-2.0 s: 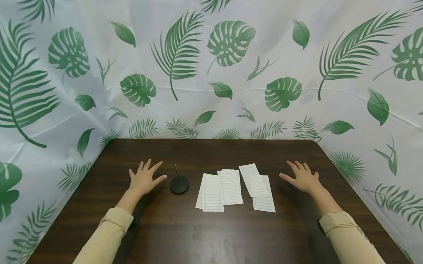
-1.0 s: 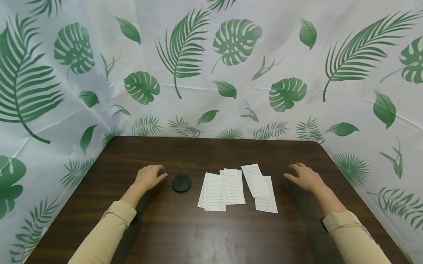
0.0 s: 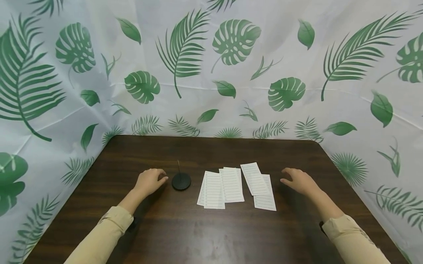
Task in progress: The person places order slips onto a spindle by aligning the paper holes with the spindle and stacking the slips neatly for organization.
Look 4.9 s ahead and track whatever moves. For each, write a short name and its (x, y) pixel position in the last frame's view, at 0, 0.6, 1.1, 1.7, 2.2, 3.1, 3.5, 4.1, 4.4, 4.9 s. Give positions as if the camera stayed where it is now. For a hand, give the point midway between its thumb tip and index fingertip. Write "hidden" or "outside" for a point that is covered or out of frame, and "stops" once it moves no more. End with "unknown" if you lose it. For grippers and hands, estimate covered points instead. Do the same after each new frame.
white lined order slip: (231, 186) (231, 186) (231, 186) (231, 186) (231, 186) (231, 186) (231, 186) (231, 186) (232, 184) (219, 169)
left hand: (175, 176) (182, 180) (186, 179) (189, 179) stops
right hand: (288, 177) (277, 185) (266, 184) (257, 181) (247, 176) (241, 170) (242, 168) (242, 169) (243, 167) (241, 160)

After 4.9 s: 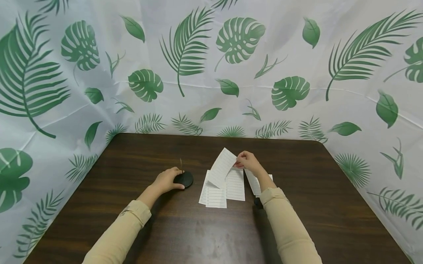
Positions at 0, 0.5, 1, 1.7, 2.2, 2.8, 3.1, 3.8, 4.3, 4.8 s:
white lined order slip: (221, 168) (225, 170) (237, 177) (239, 175) (236, 172) (233, 169) (230, 169) (219, 170) (213, 172) (210, 172)
left hand: (192, 179) (192, 179) (192, 179) (192, 178) (191, 177) (189, 177) (186, 175) (199, 177) (208, 165) (205, 161)
right hand: (244, 159) (246, 159) (249, 161) (248, 156) (246, 154) (243, 152) (239, 151) (228, 150) (222, 151) (221, 153)

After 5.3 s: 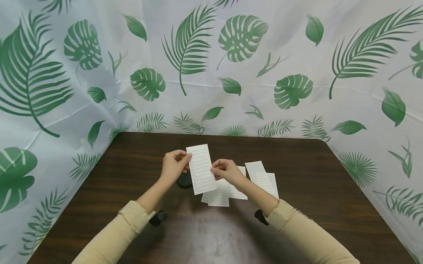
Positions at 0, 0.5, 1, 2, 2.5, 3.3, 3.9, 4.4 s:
white lined order slip: (202, 169) (197, 165) (196, 161) (192, 167) (191, 169) (192, 169) (193, 168) (194, 174)
left hand: (198, 156) (191, 151) (186, 148) (190, 152) (190, 154) (191, 155) (190, 156) (191, 160)
right hand: (218, 169) (213, 171) (212, 167) (208, 171) (207, 174) (208, 173) (209, 173) (209, 178)

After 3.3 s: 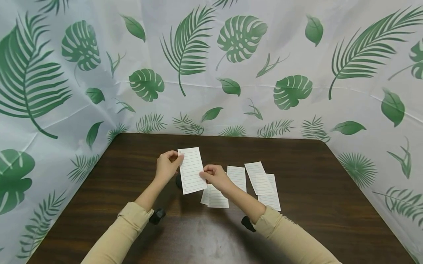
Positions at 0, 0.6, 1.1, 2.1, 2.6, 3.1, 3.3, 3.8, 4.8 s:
white lined order slip: (192, 170) (192, 170) (193, 175) (193, 188) stops
left hand: (190, 156) (190, 157) (191, 161) (190, 175) stops
right hand: (207, 174) (208, 174) (209, 179) (210, 194) (210, 196) (212, 194) (212, 193) (214, 190) (227, 185)

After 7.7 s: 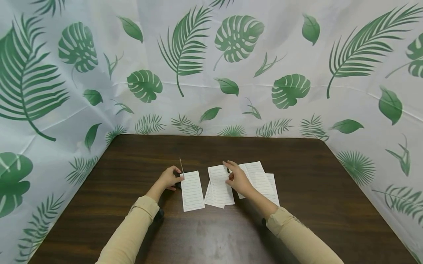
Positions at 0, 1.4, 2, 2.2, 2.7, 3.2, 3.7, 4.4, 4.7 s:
white lined order slip: (221, 186) (223, 184) (222, 181) (221, 182) (217, 183) (215, 181) (212, 176) (206, 173) (204, 172)
left hand: (189, 176) (190, 176) (189, 176) (189, 176) (189, 176) (188, 173) (185, 171) (182, 151) (192, 147)
right hand: (232, 171) (229, 183) (230, 181) (230, 181) (227, 180) (226, 179) (224, 173) (217, 169) (215, 167)

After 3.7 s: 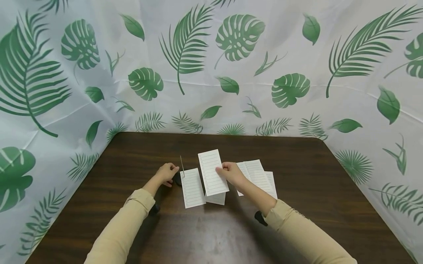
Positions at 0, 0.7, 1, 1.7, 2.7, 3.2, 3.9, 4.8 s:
white lined order slip: (213, 172) (207, 169) (205, 168) (197, 165) (192, 165) stops
left hand: (185, 169) (183, 149) (192, 144) (192, 148) (188, 152) stops
right hand: (223, 170) (217, 166) (215, 165) (211, 167) (207, 167) stops

